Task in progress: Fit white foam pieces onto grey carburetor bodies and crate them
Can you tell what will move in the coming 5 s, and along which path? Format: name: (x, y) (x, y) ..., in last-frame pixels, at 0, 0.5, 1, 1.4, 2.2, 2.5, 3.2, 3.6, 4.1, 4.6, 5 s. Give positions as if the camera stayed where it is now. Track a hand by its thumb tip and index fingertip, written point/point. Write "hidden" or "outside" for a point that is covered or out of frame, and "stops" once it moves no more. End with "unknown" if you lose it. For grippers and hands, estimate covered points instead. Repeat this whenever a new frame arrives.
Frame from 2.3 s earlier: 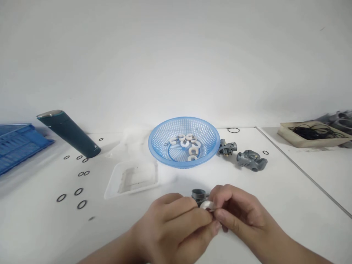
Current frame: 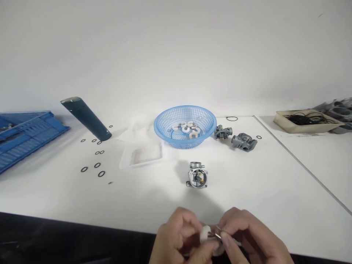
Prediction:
grey carburetor body: (197, 176) (197, 176) (197, 176) (198, 180) (199, 182) (199, 183) (195, 186) stops
white horseshoe foam piece: hidden (211, 202) (205, 189) (205, 185) (201, 181) (201, 181) (201, 183) stops
small metal hinge pin: hidden (213, 194) (206, 177) (205, 171) (203, 171) (206, 168) (204, 175) (205, 176) stops

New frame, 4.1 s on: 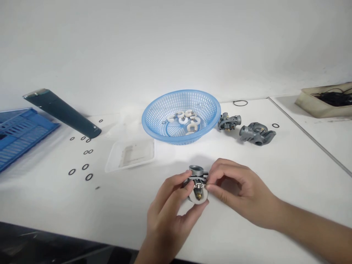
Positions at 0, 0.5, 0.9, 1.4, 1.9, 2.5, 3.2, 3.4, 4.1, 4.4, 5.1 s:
grey carburetor body: (197, 182) (198, 183) (196, 183) (197, 183) (196, 183) (198, 184) (198, 185) (199, 186) (201, 189) stops

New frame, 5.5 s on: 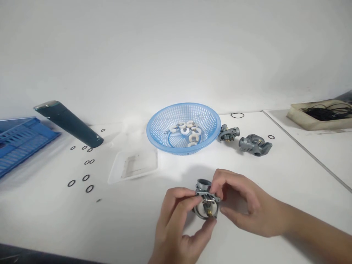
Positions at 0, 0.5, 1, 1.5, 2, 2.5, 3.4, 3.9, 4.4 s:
left hand: (201, 213)/(202, 202) (201, 215)/(201, 201) (201, 211)/(205, 199) (201, 212)/(204, 200) (201, 212)/(204, 200) (200, 210)/(203, 199) (199, 215)/(198, 195) (196, 212)/(203, 198) (195, 212)/(205, 200)
right hand: (222, 211)/(215, 200) (226, 223)/(216, 194) (214, 199)/(211, 195) (214, 197)/(213, 197) (215, 198)/(214, 198) (214, 199)/(213, 198) (223, 229)/(204, 180) (207, 233)/(196, 178) (207, 232)/(197, 178)

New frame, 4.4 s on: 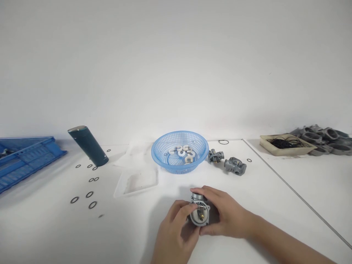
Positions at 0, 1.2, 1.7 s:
right hand: (199, 239)/(191, 191) (206, 208)/(198, 198) (208, 213)/(198, 192)

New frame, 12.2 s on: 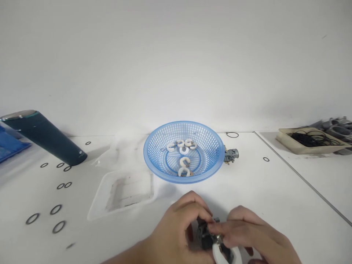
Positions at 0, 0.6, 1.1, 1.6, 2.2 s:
grey carburetor body: (208, 235) (212, 246) (217, 253) (215, 248) (217, 254)
white horseshoe foam piece: hidden (227, 262) outside (234, 260) outside
left hand: (219, 261)/(214, 232) outside/(223, 236) outside/(227, 246) outside/(224, 242) outside/(225, 249)

